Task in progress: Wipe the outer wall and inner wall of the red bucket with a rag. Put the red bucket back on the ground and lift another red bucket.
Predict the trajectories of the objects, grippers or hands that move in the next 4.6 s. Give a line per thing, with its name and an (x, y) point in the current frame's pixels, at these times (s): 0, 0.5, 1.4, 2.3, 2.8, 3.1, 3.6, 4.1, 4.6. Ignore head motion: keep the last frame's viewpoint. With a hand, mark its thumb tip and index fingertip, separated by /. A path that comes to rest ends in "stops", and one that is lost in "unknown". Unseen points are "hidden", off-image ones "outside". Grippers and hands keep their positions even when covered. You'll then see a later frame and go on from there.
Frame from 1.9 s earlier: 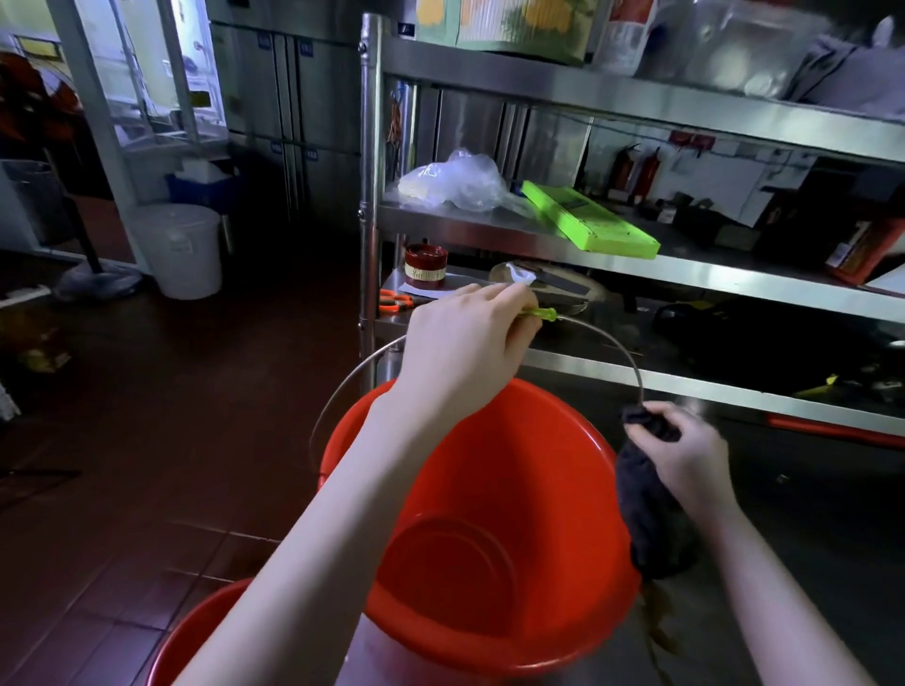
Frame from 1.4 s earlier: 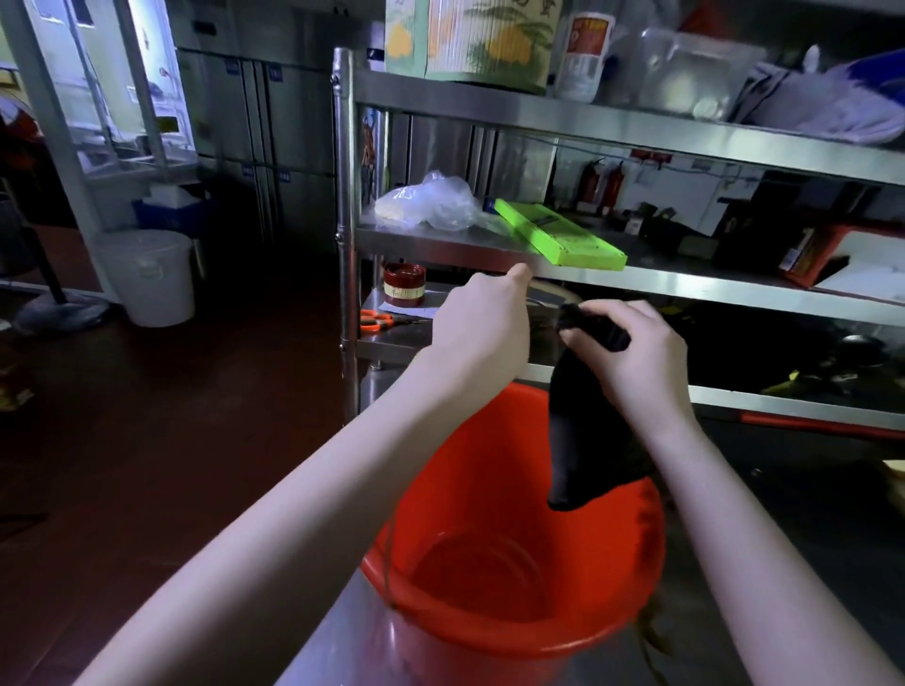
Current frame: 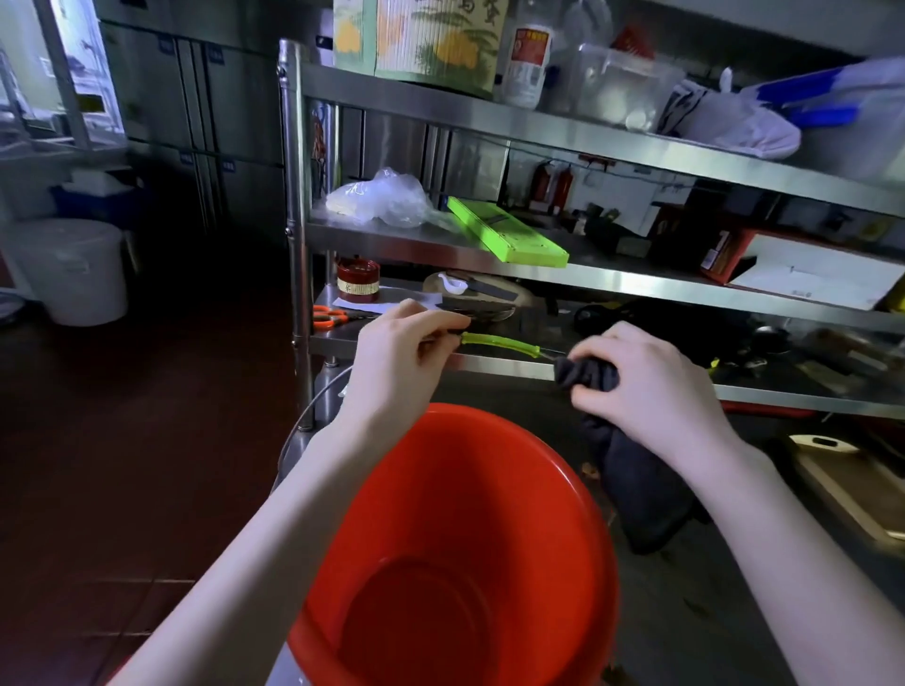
red plastic bucket with wire handle: (450, 559) (464, 557) (478, 566) (438, 540) (366, 549) (200, 577) outside outside (53, 556)
dark gray and yellow rag: (636, 467) (640, 525) (619, 535) (528, 616) stops
left hand: (446, 336)/(461, 320) (501, 345)/(492, 340) (496, 352)/(491, 348) (312, 471)/(282, 420) (213, 525)/(224, 512) outside outside outside outside
right hand: (568, 384)/(564, 361) (609, 450)/(611, 427) (603, 461)/(607, 445) (557, 520)/(561, 519) (501, 500)/(520, 447) (353, 479)/(360, 425) (87, 488)/(108, 430) (31, 539)/(92, 501) (137, 578)/(169, 549)

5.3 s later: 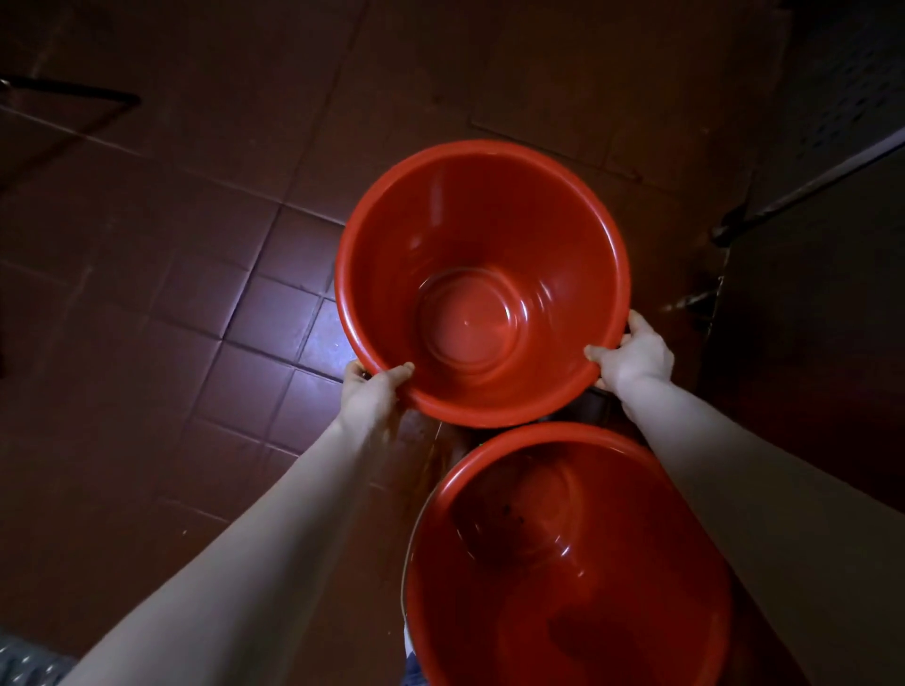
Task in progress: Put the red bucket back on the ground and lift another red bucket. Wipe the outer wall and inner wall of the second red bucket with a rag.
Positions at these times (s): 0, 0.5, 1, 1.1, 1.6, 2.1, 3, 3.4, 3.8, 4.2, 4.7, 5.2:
red plastic bucket with wire handle: (566, 566) (558, 580) (535, 628) (530, 668) hidden hidden hidden hidden hidden hidden hidden hidden
left hand: (412, 372)/(390, 360) (410, 561)/(395, 545) outside/(359, 669) outside unknown
right hand: (580, 348)/(613, 312) (673, 542)/(701, 474) (731, 621)/(708, 523) (763, 674)/(725, 555) unknown

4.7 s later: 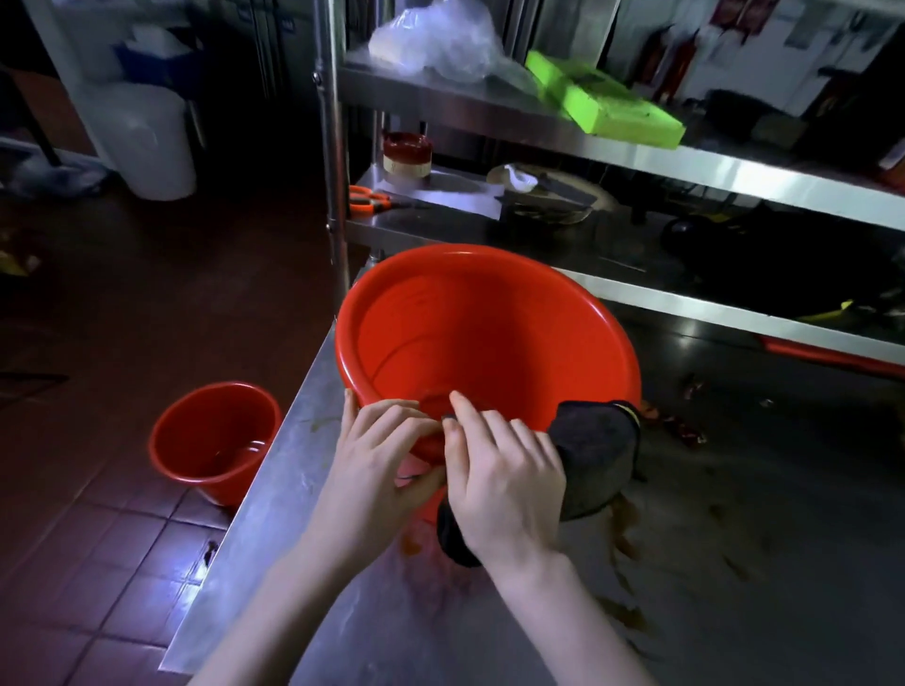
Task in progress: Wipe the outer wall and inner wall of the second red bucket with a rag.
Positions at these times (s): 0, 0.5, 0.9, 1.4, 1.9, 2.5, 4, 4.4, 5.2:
red plastic bucket with wire handle: (486, 365) (489, 366) (484, 375) (481, 381) (463, 383) (462, 378) (430, 381) (421, 381) (413, 379)
dark gray and yellow rag: (580, 460) (596, 452) (591, 409) (596, 406) (573, 432) (568, 432) (548, 411) (544, 386) (524, 424)
left hand: (454, 460)/(446, 425) (445, 452)/(444, 424) (446, 452)/(447, 429) (437, 452)/(437, 427) (447, 475)/(417, 453) (452, 470)/(426, 453) (423, 479)/(398, 459) (421, 479)/(396, 463) (389, 492)/(387, 450)
right hand: (451, 422)/(453, 403) (483, 413)/(478, 440) (591, 391)/(581, 422) (590, 396)/(590, 416) (534, 425)/(541, 445) (529, 424)/(538, 445) (497, 414)/(494, 441) (549, 377)/(549, 400) (487, 412)/(485, 435)

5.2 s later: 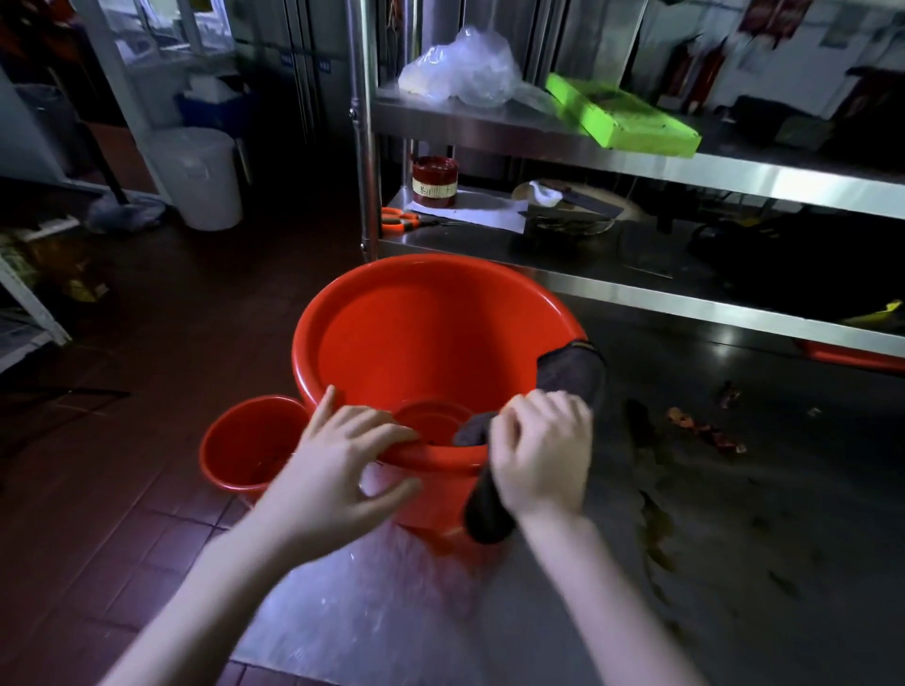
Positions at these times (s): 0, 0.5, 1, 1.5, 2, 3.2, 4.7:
dark gray and yellow rag: (544, 417) (554, 402) (562, 386) (554, 421) (557, 447) (544, 442) (556, 383)
left hand: (419, 480)/(417, 444) (443, 467)/(418, 446) (442, 473)/(414, 455) (413, 482)/(392, 458) (434, 483)/(407, 464) (431, 489)/(409, 470) (425, 467)/(399, 448)
right hand: (510, 409)/(510, 432) (553, 396)/(550, 423) (574, 385)/(567, 404) (536, 415)/(544, 435) (478, 440)/(488, 462) (467, 447)/(480, 468) (564, 371)/(565, 394)

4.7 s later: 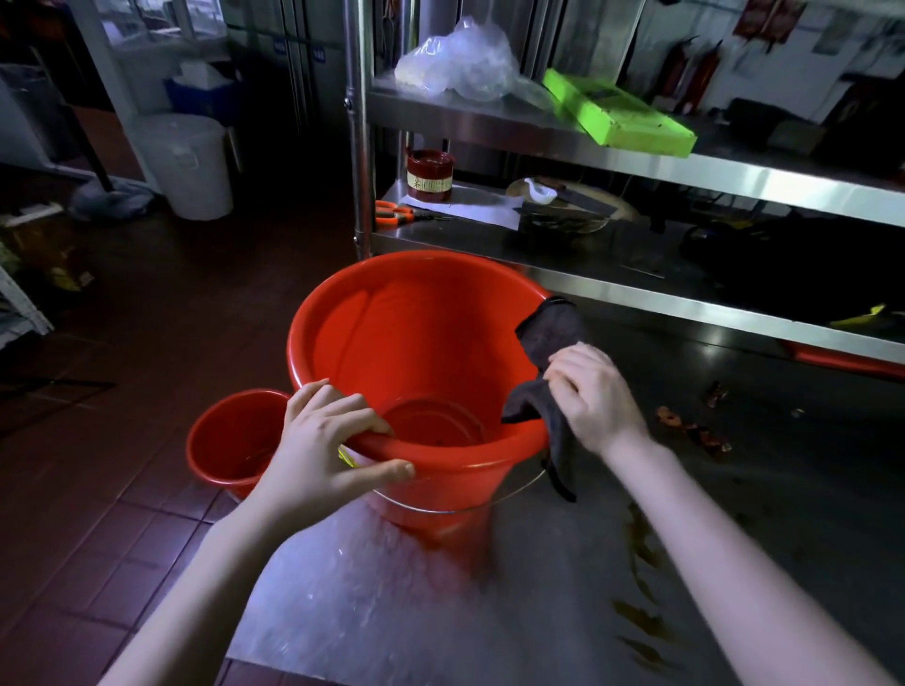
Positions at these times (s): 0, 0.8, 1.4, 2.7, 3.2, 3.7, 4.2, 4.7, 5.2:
red plastic bucket with wire handle: (427, 376) (417, 373) (419, 373) (406, 379) (385, 380) (384, 385) (371, 399) (361, 387) (358, 384)
dark gray and yellow rag: (549, 379) (513, 415) (523, 415) (515, 436) (490, 423) (500, 399) (496, 433) (449, 457) (443, 443)
left hand: (416, 463)/(390, 443) (400, 473)/(400, 443) (420, 476)/(403, 454) (343, 487)/(372, 479) (380, 513)/(393, 485) (273, 464)/(306, 441) (257, 495)/(297, 475) (266, 498)/(309, 486) (303, 503)/(332, 490)
right hand: (557, 367)/(557, 391) (476, 400)/(483, 429) (457, 420)/(468, 450) (422, 439)/(442, 463) (435, 426)/(446, 453) (513, 368)/(520, 392) (491, 398)/(506, 415) (425, 425)/(445, 444) (401, 432)/(419, 457)

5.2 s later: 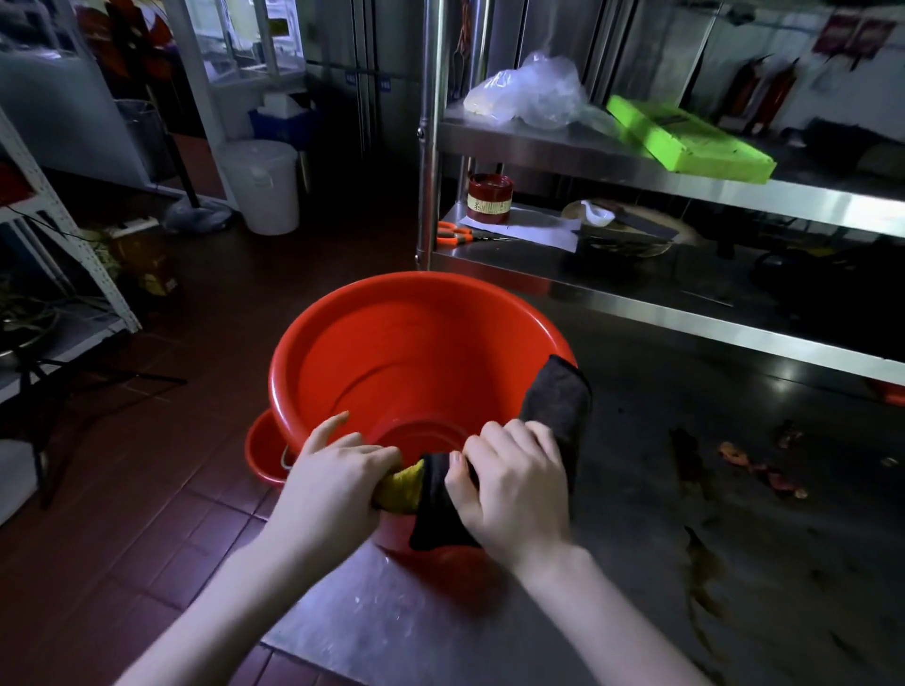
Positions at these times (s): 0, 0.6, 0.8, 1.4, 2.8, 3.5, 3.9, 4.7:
red plastic bucket with wire handle: (423, 396) (417, 398) (423, 409) (421, 389) (565, 454) (508, 427) (509, 419) (515, 450)
dark gray and yellow rag: (502, 460) (503, 459) (514, 469) (511, 446) (513, 528) (506, 482) (455, 498) (510, 447)
left hand: (367, 506)/(393, 496) (365, 511)/(398, 500) (313, 489)/(347, 487) (394, 425)/(379, 413) (439, 537)/(435, 468) (428, 537)/(395, 478) (456, 538)/(416, 477) (476, 579)/(429, 508)
right hand: (462, 446)/(478, 471) (472, 446)/(481, 472) (506, 445)/(521, 463) (496, 430)/(516, 424) (513, 557)/(497, 525) (497, 486)/(504, 467) (451, 519)/(452, 483) (509, 449)/(514, 422)

